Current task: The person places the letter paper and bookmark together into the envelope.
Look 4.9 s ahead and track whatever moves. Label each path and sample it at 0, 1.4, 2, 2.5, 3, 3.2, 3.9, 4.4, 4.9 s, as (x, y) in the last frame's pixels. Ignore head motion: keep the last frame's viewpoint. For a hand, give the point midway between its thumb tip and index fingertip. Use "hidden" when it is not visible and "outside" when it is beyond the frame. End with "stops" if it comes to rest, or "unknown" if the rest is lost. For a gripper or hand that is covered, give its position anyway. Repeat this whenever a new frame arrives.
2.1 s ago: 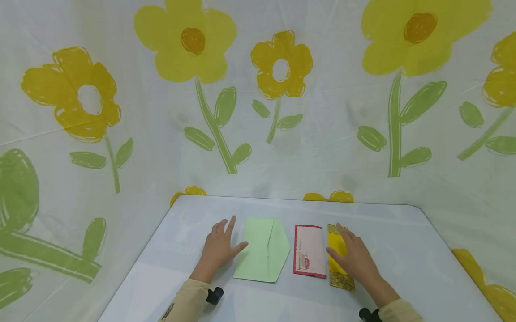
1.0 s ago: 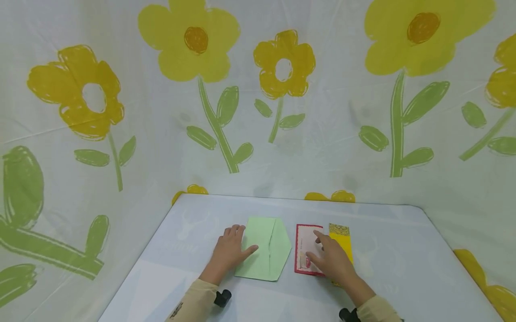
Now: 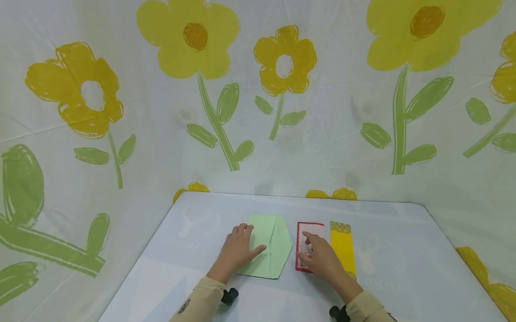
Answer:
left hand: (257, 238) (267, 240) (270, 242) (269, 243) (268, 244) (268, 244) (268, 245) (270, 245) (272, 246)
right hand: (298, 245) (288, 247) stops

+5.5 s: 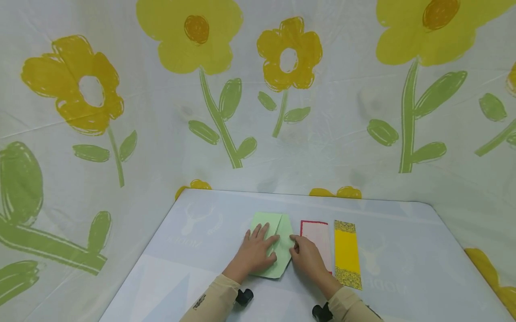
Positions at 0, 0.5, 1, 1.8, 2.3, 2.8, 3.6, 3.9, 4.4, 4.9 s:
right hand: (289, 245) (290, 245) (290, 246) (291, 245) (292, 245) (291, 245) (293, 245) (293, 245) (301, 243) (307, 242)

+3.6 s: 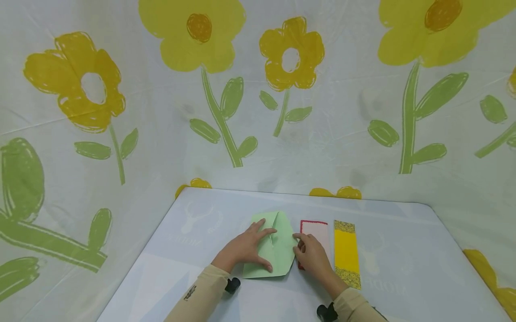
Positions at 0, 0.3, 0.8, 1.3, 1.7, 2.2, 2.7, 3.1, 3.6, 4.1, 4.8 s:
red-bordered pink letter paper: (317, 234) (317, 234) (317, 234) (317, 234) (317, 234) (317, 234) (317, 234) (317, 234) (310, 247) stops
right hand: (293, 245) (293, 244) (301, 243) (307, 242) (310, 242) (317, 240) (320, 240) (322, 241) stops

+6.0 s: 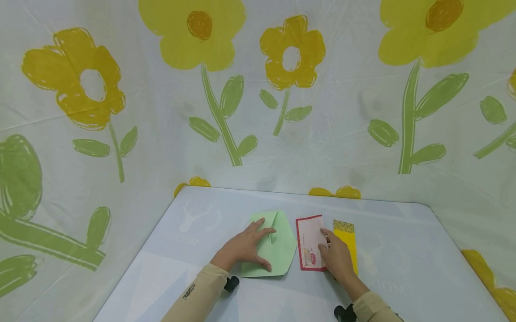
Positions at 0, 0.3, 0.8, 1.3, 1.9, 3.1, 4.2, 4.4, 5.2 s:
red-bordered pink letter paper: (310, 243) (311, 241) (313, 239) (313, 237) (312, 237) (304, 237) (296, 240) (295, 241) (290, 242)
right hand: (320, 239) (321, 237) (322, 235) (322, 233) (320, 233) (312, 232) (304, 235) (303, 235) (296, 238)

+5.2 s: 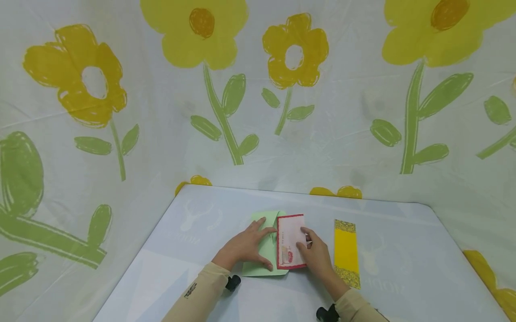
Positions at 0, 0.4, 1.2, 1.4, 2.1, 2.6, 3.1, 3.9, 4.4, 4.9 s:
red-bordered pink letter paper: (291, 241) (289, 241) (285, 241) (284, 241) (283, 242) (282, 242) (280, 243) (280, 243) (277, 242) (275, 240)
right hand: (297, 237) (295, 237) (289, 238) (288, 238) (289, 236) (291, 236) (286, 237) (285, 237) (280, 236) (278, 236)

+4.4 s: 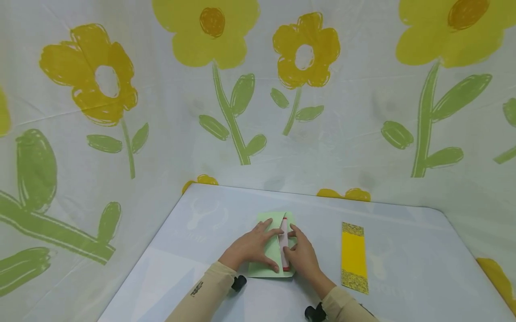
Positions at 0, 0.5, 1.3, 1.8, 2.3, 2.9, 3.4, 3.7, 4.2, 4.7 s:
right hand: (286, 238) (284, 238) (283, 238) (285, 238) (291, 237) (299, 237) (305, 237) (309, 237) (316, 236) (321, 236)

